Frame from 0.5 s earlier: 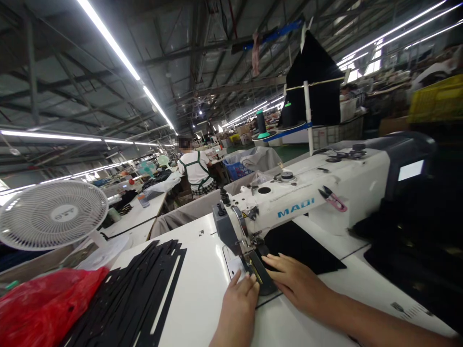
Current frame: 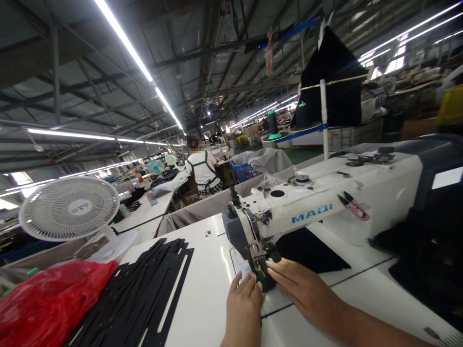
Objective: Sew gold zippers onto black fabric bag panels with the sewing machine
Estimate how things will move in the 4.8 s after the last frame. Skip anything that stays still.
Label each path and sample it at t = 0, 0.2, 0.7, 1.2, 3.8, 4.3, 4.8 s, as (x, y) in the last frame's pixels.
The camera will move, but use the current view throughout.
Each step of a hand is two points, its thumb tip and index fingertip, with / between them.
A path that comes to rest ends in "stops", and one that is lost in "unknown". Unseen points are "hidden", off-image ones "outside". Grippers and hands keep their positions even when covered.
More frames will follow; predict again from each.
black fabric panel with gold zipper: (300, 254) (300, 254) (297, 250) (295, 249) hidden hidden (331, 318)
left hand: (260, 289)/(265, 287) (259, 286)/(266, 288) (256, 275)/(262, 278) (255, 275)/(261, 277) unknown
right hand: (280, 281)/(266, 276) (274, 282)/(260, 280) (269, 269)/(260, 277) (267, 269)/(259, 274) unknown

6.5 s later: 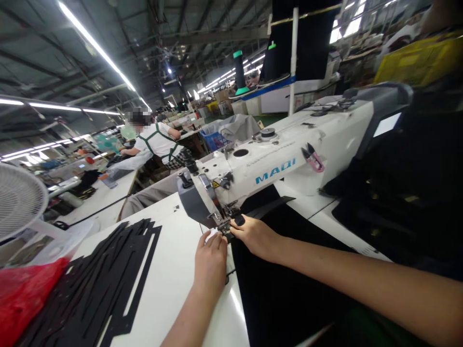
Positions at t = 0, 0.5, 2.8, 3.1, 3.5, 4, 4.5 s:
black fabric panel with gold zipper: (289, 275) (277, 263) (260, 277) (261, 281) (283, 245) (282, 249) (283, 252)
left hand: (222, 242)/(229, 241) (218, 241)/(226, 242) (242, 259)/(248, 259) (263, 291)/(267, 279) (225, 244)/(225, 256) (230, 277)/(243, 260) (232, 264)/(240, 244)

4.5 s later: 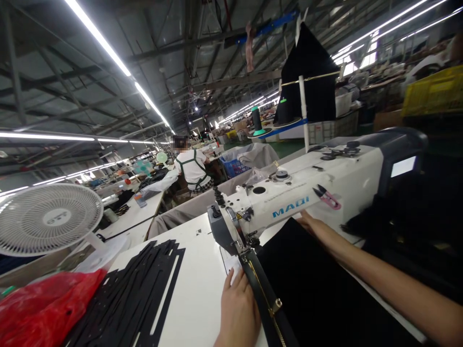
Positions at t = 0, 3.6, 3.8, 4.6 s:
black fabric panel with gold zipper: (307, 289) (323, 310) (323, 310) (310, 296)

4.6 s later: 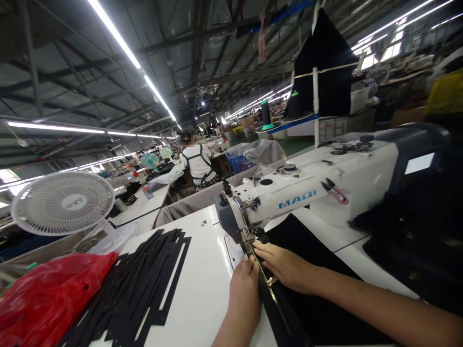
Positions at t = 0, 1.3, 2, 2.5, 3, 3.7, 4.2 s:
black fabric panel with gold zipper: (311, 284) (309, 267) (299, 249) (293, 249) (294, 249) (291, 244) (288, 245)
left hand: (254, 274)/(261, 260) (250, 286)/(261, 272) (252, 284)/(259, 264) (257, 292)/(260, 265) (256, 295)/(259, 266) (248, 282)/(258, 265) (250, 277)/(261, 273)
right hand: (267, 264)/(252, 256) (286, 311)/(269, 310) (266, 276)/(261, 276) (259, 251)/(259, 251) (256, 239)/(253, 241) (259, 261)/(249, 262) (302, 230)/(308, 234)

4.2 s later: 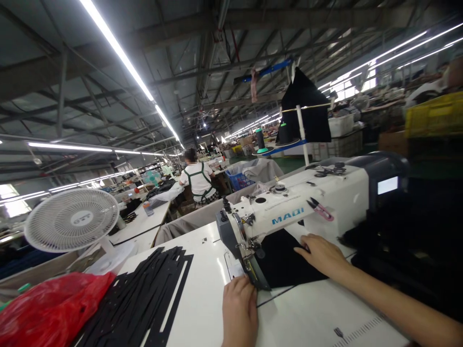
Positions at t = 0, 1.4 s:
black fabric panel with gold zipper: (286, 260) (282, 245)
left hand: (250, 293)/(261, 288) (243, 272)/(251, 273)

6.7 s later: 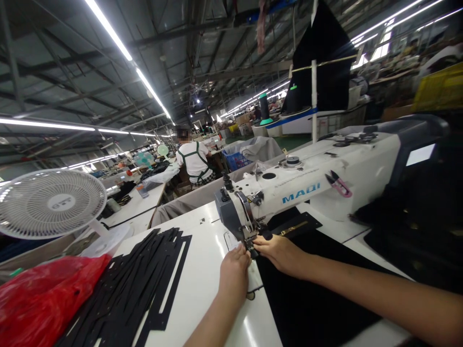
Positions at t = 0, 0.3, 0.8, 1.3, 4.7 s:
black fabric panel with gold zipper: (311, 284) (306, 277) (308, 279) (316, 282) outside
left hand: (247, 257)/(256, 258) (245, 255)/(254, 257) (246, 258)/(255, 258) (238, 260)/(240, 255) unknown
right hand: (261, 251)/(253, 255) (259, 249)/(251, 254) (259, 250)/(252, 255) (267, 262)/(260, 242) outside

